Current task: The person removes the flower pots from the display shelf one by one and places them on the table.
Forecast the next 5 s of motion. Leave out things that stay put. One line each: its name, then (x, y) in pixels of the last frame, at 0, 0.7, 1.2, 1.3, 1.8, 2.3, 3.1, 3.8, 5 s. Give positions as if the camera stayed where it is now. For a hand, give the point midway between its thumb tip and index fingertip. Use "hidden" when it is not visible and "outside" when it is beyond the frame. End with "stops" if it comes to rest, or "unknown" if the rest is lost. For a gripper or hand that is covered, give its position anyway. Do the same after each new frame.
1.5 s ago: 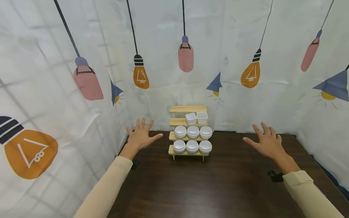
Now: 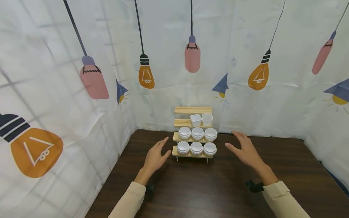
right hand: (225, 138) (220, 130) (215, 125) (214, 124) (211, 122) (206, 119) (204, 116) stops

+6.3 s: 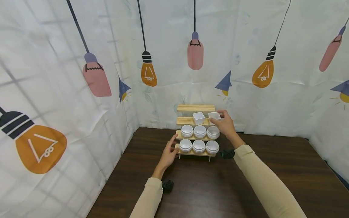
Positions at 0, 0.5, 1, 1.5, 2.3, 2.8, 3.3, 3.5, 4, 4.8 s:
small white square flower pot: (214, 117) (216, 117) (217, 117) (221, 118) (228, 122) (231, 125) (233, 127) (233, 128) (233, 131) (233, 135)
right hand: (210, 115) (211, 115) (213, 115) (217, 115) (225, 120) (227, 123) (229, 126) (230, 126) (230, 129) (230, 133)

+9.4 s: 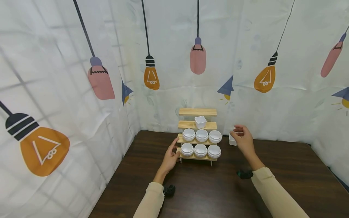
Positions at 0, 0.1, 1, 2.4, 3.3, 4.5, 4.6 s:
right hand: (229, 129) (226, 127) (204, 120) (195, 120) stops

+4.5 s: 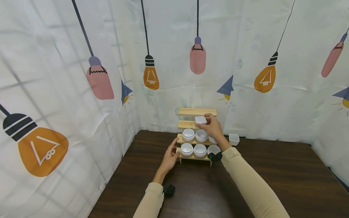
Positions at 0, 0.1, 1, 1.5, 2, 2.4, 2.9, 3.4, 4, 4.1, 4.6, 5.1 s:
small white square flower pot: (201, 121) (201, 121) (203, 119) (207, 117) (210, 119) (212, 120) (215, 122) (218, 124) (220, 126) (220, 126) (223, 128) (225, 129)
right hand: (195, 120) (195, 120) (198, 118) (201, 116) (204, 117) (206, 119) (209, 121) (212, 123) (215, 125) (215, 125) (218, 127) (220, 129)

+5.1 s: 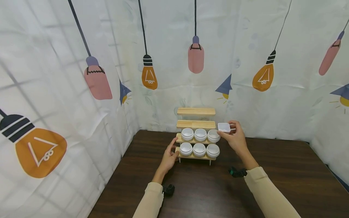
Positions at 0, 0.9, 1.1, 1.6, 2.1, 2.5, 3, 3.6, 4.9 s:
small white square flower pot: (224, 128) (229, 131) (230, 132) (232, 134) (235, 136) (238, 139) (241, 141) (244, 143) (248, 141)
right hand: (219, 128) (224, 131) (225, 132) (228, 134) (231, 136) (234, 138) (237, 141) (240, 142) (245, 140)

